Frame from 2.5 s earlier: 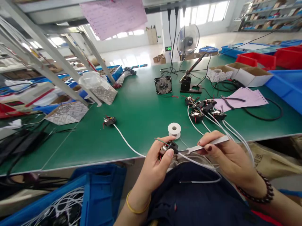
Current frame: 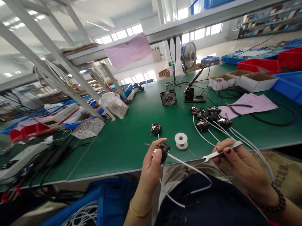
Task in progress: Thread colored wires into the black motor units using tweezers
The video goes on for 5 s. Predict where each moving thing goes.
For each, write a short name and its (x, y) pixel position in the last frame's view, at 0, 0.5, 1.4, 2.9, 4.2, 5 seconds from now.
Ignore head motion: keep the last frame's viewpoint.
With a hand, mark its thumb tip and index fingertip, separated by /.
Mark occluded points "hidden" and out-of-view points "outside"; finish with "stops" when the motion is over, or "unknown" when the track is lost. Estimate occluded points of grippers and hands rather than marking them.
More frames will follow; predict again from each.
small flat metal wrench: (223, 151) (214, 161) (217, 161) (214, 163) (209, 160) (256, 143)
black motor unit with white cable: (162, 153) (176, 168) (157, 129) (183, 167) (182, 168) hidden
left hand: (159, 147)/(164, 141) (179, 165)/(182, 154) (150, 121)/(160, 119) (184, 166)/(186, 155) (187, 167)/(189, 159) (149, 127)/(147, 114)
right hand: (224, 148)/(218, 153) (212, 162)/(207, 166) (219, 158)/(210, 163) (209, 164)/(205, 170) (208, 159)/(203, 169) (259, 137)/(248, 143)

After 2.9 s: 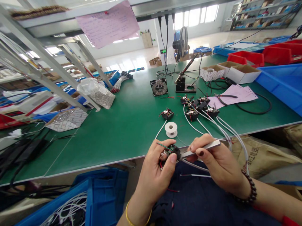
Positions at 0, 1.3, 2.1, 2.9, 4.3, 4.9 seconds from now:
small flat metal wrench: (201, 149) (197, 146) (240, 128) (196, 141) (197, 143) (198, 145)
black motor unit with white cable: (171, 154) (170, 155) hidden (110, 120) stops
black motor unit with white cable: (167, 114) (167, 114) (167, 114) (164, 144) (169, 151) (170, 152)
left hand: (173, 153)/(175, 143) (176, 154)/(178, 147) (138, 117)/(136, 104) (166, 144)/(170, 135) (173, 150)/(175, 141) (174, 150)/(176, 142)
right hand: (197, 150)/(192, 155) (196, 145)/(191, 154) (243, 122)/(232, 129) (197, 139)/(192, 146) (195, 143)/(190, 151) (195, 142)/(191, 151)

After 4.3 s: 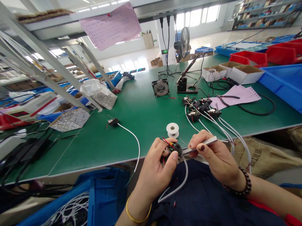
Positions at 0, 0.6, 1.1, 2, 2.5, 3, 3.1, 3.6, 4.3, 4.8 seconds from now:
small flat metal wrench: (199, 145) (200, 147) (226, 140) (273, 128) (229, 142) (224, 144) (222, 141) (224, 141) (222, 139) (242, 149)
black motor unit with white cable: (172, 153) (173, 154) (128, 124) (120, 117) stops
black motor unit with white cable: (193, 116) (193, 116) (193, 116) (199, 110) (196, 139) (194, 142) (194, 142) (194, 142) (192, 143) (191, 146)
left hand: (175, 151)/(177, 142) (176, 151)/(178, 144) (136, 125)/(133, 123) (200, 117)/(193, 109) (196, 141)/(195, 132) (195, 143)/(194, 135) (196, 144)/(195, 136) (196, 144)/(195, 137) (195, 144)/(194, 137) (193, 145)/(190, 135)

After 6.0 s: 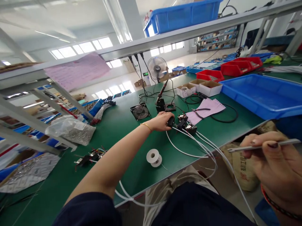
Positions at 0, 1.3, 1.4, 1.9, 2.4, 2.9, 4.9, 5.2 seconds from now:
small flat metal wrench: (264, 146) (184, 175) (184, 177) (186, 177) (184, 176) (184, 180) (255, 152) (239, 149)
black motor unit with white cable: (170, 122) (156, 190) (156, 191) (157, 192) (156, 193) (155, 195) hidden hidden
black motor unit with white cable: (166, 122) (166, 122) (166, 122) (166, 122) (166, 122) (166, 122) (168, 120) (167, 129)
left hand: (170, 129)/(175, 119) (165, 185)/(168, 172) (165, 185)/(168, 172) (166, 185)/(169, 173) (165, 186)/(169, 174) (165, 186)/(169, 175) (174, 121)/(174, 118) (172, 133)/(174, 123)
right hand: (262, 140)/(257, 146) (182, 174)/(179, 183) (182, 178)/(179, 186) (183, 177)/(180, 185) (182, 175)/(180, 184) (183, 179)/(180, 187) (265, 141)/(258, 151) (241, 142)/(233, 152)

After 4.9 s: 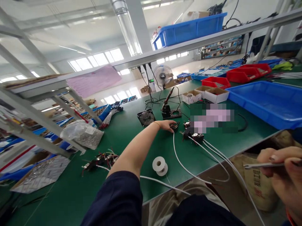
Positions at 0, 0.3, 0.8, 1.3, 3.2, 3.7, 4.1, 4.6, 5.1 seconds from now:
small flat metal wrench: (270, 165) (251, 161) (206, 187) (201, 185) (269, 154) outside (229, 178) (212, 192) (205, 202)
black motor unit with white cable: (174, 126) (173, 136) (171, 187) (170, 193) hidden hidden (127, 158) stops
black motor unit with white cable: (188, 133) (188, 133) (188, 133) (188, 133) (188, 133) (179, 135) (177, 168) (173, 190) (173, 190)
left hand: (180, 127)/(180, 124) (179, 140)/(180, 130) (175, 187)/(178, 171) (176, 190)/(177, 173) (153, 141)/(153, 133) (179, 142)/(182, 131) (177, 173)/(182, 153) (176, 194)/(180, 174) (177, 192)/(179, 174)
right hand: (280, 154)/(272, 164) (253, 153)/(245, 163) (203, 189)/(198, 197) (198, 186)/(195, 194) (271, 146)/(261, 155) outside (231, 175)/(223, 182) (211, 194)/(204, 198) (201, 205)/(193, 206)

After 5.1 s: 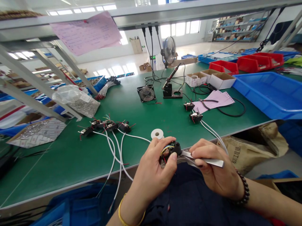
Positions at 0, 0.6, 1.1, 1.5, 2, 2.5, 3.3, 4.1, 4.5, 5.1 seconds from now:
small flat metal wrench: (202, 159) (201, 152) (202, 150) (202, 152) (201, 149) stops
right hand: (198, 161)/(190, 161) (199, 153)/(193, 158) (202, 152)/(195, 157) (200, 153)/(195, 158) (199, 150)/(193, 156) stops

